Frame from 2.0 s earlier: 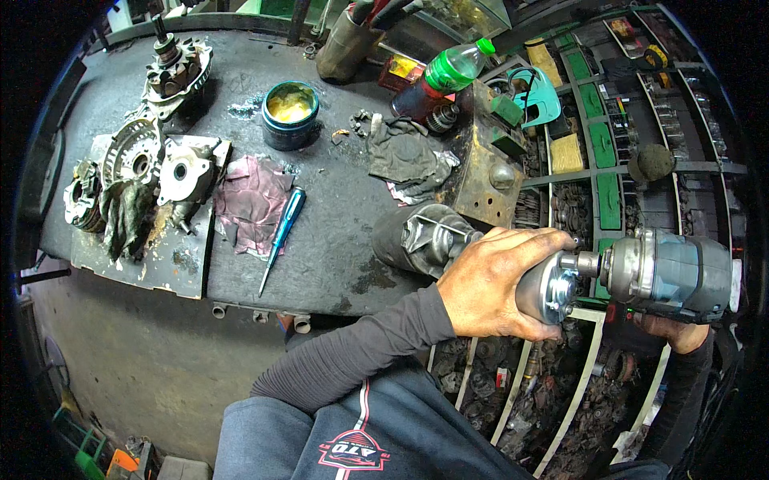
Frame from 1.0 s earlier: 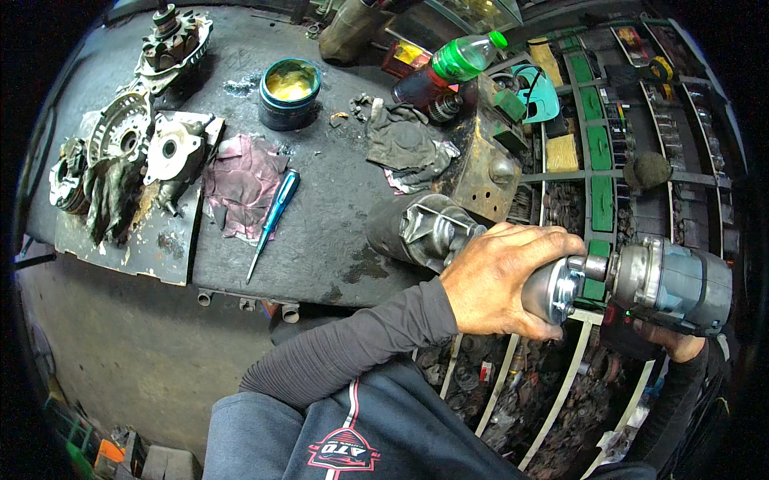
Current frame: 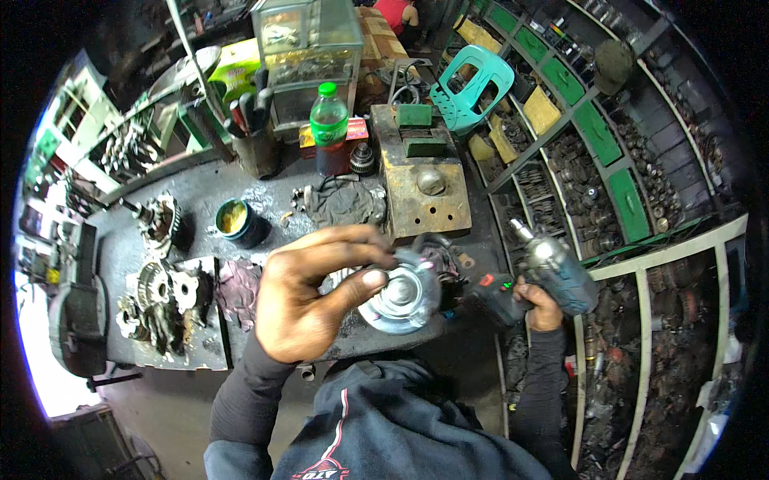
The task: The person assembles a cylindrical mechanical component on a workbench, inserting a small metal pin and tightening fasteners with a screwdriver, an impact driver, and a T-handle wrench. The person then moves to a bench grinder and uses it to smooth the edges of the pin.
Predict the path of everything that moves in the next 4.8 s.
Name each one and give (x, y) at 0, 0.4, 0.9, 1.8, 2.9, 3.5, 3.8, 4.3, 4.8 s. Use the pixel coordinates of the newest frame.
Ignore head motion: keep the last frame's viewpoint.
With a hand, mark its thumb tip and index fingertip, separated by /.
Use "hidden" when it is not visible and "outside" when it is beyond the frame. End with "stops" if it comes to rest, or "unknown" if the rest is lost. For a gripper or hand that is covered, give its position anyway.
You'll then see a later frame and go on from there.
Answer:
cylindrical starter motor with silver end cap: (394, 292) (347, 298) (334, 301) (376, 277) (401, 272) (401, 272) (401, 272) (406, 271) (397, 272)
cordless impact driver: (553, 276) (547, 255) (555, 261) (476, 304) stops
Y-shaped three-way socket wrench: hidden hidden hidden hidden hidden (481, 169) (482, 197) (476, 182) (514, 173)
left hand: (379, 281)/(384, 264) (339, 284)/(340, 265) (342, 286)/(337, 262) (360, 269)/(340, 233) (63, 219)/(61, 222) (452, 201)/(437, 238) (394, 320)/(376, 231) (418, 253)/(409, 231) (426, 262)/(412, 235)
right hand: (522, 288)/(520, 270) (491, 264)/(498, 251) (478, 274)/(490, 252) (440, 338)/(441, 318) (314, 390)/(328, 364) (441, 39)/(375, 36) (472, 87)/(389, 123) (451, 65)/(357, 100) (566, 249)/(489, 111)

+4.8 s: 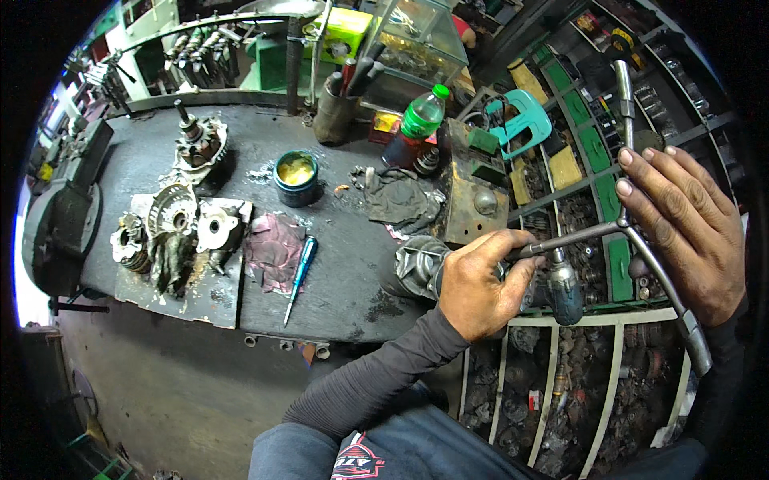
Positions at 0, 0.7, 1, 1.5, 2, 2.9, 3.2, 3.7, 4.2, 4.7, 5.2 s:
cylindrical starter motor with silver end cap: (447, 271) (453, 278) (452, 278) (463, 278) (474, 273) (461, 274) (459, 275) (457, 276) (454, 273) (460, 272) (446, 270)
Y-shaped three-way socket wrench: (624, 224) (631, 230) (657, 226) (651, 223) (626, 223) (648, 215) (653, 214) (641, 217) (632, 217) (625, 238) (612, 230)
left hand: (531, 263)/(529, 241) (529, 263)/(526, 245) (530, 264)/(527, 244) (537, 267)/(536, 239) (546, 268)/(545, 242) (535, 268)/(535, 234) (528, 262)/(526, 238) (528, 262)/(506, 222) (541, 271)/(517, 228) (532, 300)/(512, 245) (530, 262)/(524, 237)
right hand: (644, 267)/(633, 193) (616, 265)/(637, 198) (633, 248)/(654, 220) (638, 224)/(646, 187) (675, 242)/(664, 232) (679, 160)/(662, 105) (617, 273)/(638, 192) (590, 226)/(614, 202) (665, 162)/(661, 109) (653, 248)/(648, 261) (645, 173)/(595, 154)

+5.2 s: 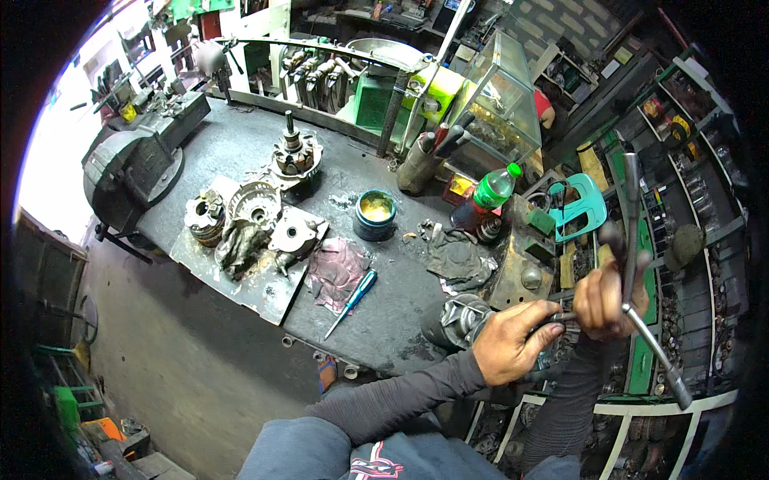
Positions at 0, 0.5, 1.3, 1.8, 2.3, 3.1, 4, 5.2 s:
cylindrical starter motor with silver end cap: (483, 329) (485, 333) (479, 333) (480, 335) hidden hidden (517, 338) (516, 341)
Y-shaped three-way socket wrench: (625, 308) (627, 299) (619, 311) (627, 315) (601, 305) (564, 273) (569, 463) (380, 313)
left hand: (556, 330)/(556, 309) (552, 332)/(552, 310) (546, 330)/(546, 306) (549, 331)/(548, 308) (528, 322)/(528, 308) (506, 314)/(507, 285) (529, 340)/(536, 311) (513, 319)/(497, 279)
right hand: (654, 261)/(614, 244) (650, 258)/(616, 245) (642, 381)/(625, 297) (637, 373)/(623, 303) (620, 352)/(610, 295) (621, 264)/(570, 270) (540, 439)/(530, 452) (533, 367)/(546, 356)

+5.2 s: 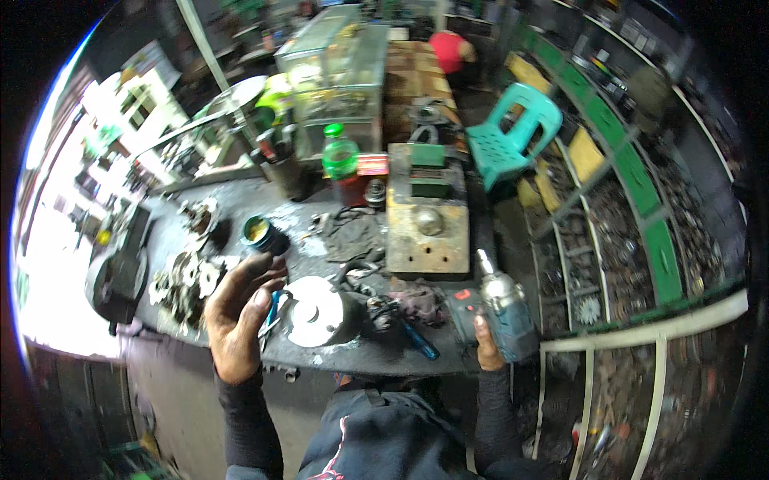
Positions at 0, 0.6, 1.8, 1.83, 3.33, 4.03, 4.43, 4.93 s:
cordless impact driver: (507, 317) (421, 373) (339, 247) (348, 243) (383, 314) (394, 303) (408, 298) (372, 339)
left hand: (264, 293)/(265, 258) (341, 364)/(313, 251) (360, 353)/(335, 262) (359, 354)/(335, 263) (312, 297)/(321, 274) (314, 295)/(329, 279) (315, 293)/(328, 276) (337, 339)/(354, 300)
right hand: (481, 323)/(496, 305) (478, 387)/(483, 328) (400, 336)/(390, 260) (406, 335)/(402, 259) (442, 405)/(443, 324) (458, 394)/(444, 328) (469, 390)/(460, 331) (470, 410)/(432, 332)

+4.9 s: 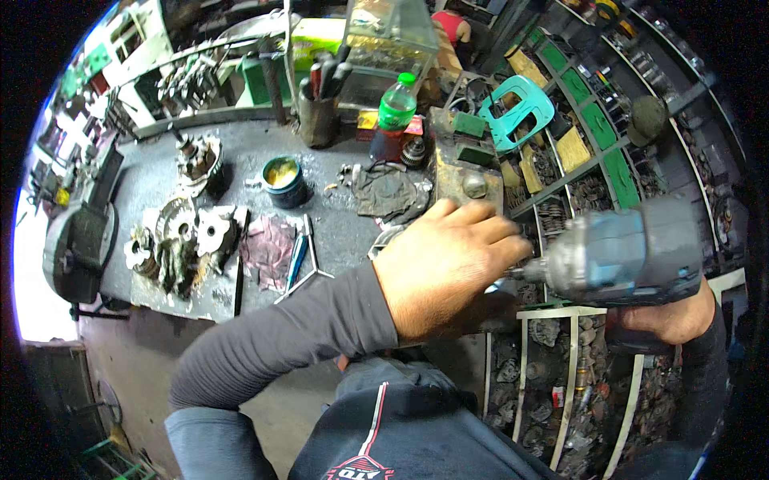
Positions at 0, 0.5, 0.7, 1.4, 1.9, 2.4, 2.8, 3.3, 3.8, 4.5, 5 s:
cylindrical starter motor with silver end cap: (445, 266) (466, 261) (468, 260) (450, 257) (457, 256) (448, 257) (433, 258) (428, 257) (424, 256) stops
cordless impact driver: (625, 258) (655, 252) (584, 275) (534, 273) (582, 267) (613, 253) (622, 234) (644, 239) (669, 219) (673, 224) (678, 229)
left hand: (483, 285)/(514, 244) (501, 292)/(494, 256) (483, 294)/(501, 223) (413, 250)/(419, 221) (458, 291)/(428, 202) (476, 308)/(470, 211) (483, 307)/(476, 211) (483, 309)/(477, 209) (488, 309)/(478, 210) stops
right hand: (617, 320)/(600, 265) (619, 286)/(617, 252) (556, 283)/(561, 268) (512, 274)/(516, 268) (554, 276)/(551, 273) (581, 307)/(577, 278) (583, 300)/(580, 265) (602, 308)/(599, 263) (616, 287)/(617, 251) (609, 287)/(609, 252) (619, 287)/(618, 258)

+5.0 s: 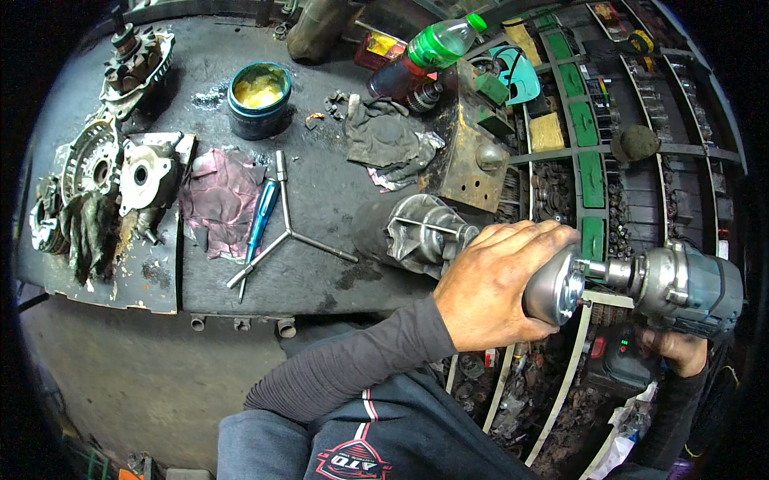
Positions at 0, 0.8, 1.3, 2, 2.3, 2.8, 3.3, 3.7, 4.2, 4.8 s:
cylindrical starter motor with silver end cap: (473, 252) (528, 275) (528, 275) (528, 275) (528, 275) (475, 265) (459, 251) (457, 250) (444, 250) (452, 259)
cordless impact driver: (682, 293) (537, 244) (531, 246) (531, 246) hidden hidden hidden hidden hidden hidden
Y-shaped three-way socket wrench: (288, 232) (288, 232) (269, 220) (705, 279) (674, 278) (645, 230) (635, 238) (630, 224) (609, 232) (614, 202)
left hand: (548, 327)/(573, 230) (338, 219)/(326, 190) (243, 253)/(248, 227) unknown
right hand: (650, 333)/(643, 301) (516, 241)/(505, 243) (503, 269)/(515, 251) (746, 294)/(747, 229) (725, 284)/(720, 222) (689, 269)/(681, 224) (704, 331)/(694, 321) (707, 245)/(700, 206) (643, 253)/(629, 212) (644, 250)/(638, 195)

